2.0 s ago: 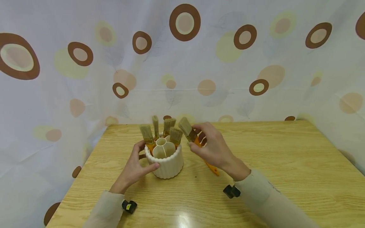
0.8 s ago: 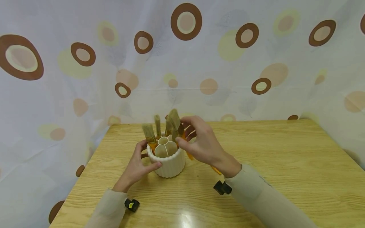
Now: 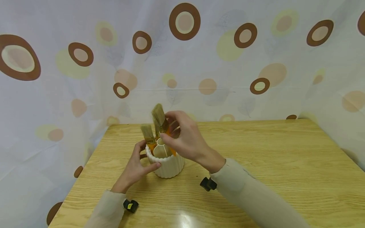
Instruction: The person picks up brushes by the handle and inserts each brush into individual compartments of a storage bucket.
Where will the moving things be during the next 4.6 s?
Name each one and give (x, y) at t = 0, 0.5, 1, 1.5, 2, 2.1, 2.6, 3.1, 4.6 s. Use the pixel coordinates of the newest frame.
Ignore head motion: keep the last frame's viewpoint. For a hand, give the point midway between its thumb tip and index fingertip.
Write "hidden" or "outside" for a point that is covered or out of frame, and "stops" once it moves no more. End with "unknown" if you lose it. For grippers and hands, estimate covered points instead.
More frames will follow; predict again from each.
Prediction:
paintbrush with orange handle: (165, 129) (161, 128) (156, 127) (154, 131) (155, 137) (155, 138) (155, 143) (156, 145) (154, 152)
right hand: (168, 126) (163, 124) (159, 123) (157, 127) (158, 132) (158, 133) (158, 137) (159, 140) (163, 144)

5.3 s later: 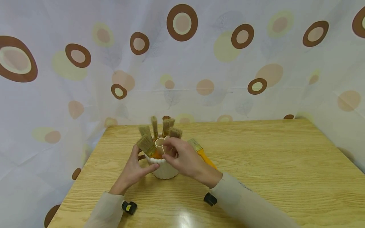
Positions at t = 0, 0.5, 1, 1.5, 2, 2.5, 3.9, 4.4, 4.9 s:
right hand: (167, 150) (184, 145) (194, 143) (199, 140) (200, 141) (200, 145) (200, 148) (200, 148) (200, 145)

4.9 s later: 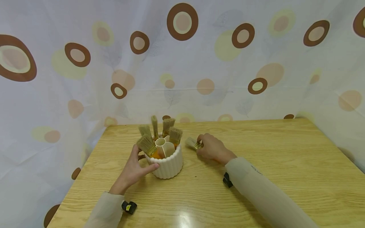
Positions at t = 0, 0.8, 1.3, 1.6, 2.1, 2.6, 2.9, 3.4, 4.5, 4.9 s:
paintbrush with orange handle: (200, 148) (202, 143) (204, 143) (205, 144) (206, 141) (204, 138) (202, 139) (196, 138) (181, 137) (173, 135)
right hand: (200, 145) (202, 141) (203, 141) (204, 140) (205, 139) (203, 136) (201, 136) (195, 134) (180, 134) (174, 132)

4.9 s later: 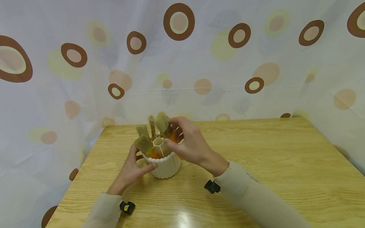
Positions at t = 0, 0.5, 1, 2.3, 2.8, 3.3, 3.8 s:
paintbrush with orange handle: (171, 135) (164, 131) (160, 131) (163, 144) (165, 146) stops
right hand: (171, 132) (165, 128) (160, 128) (165, 139) (167, 141) (169, 143) (169, 144)

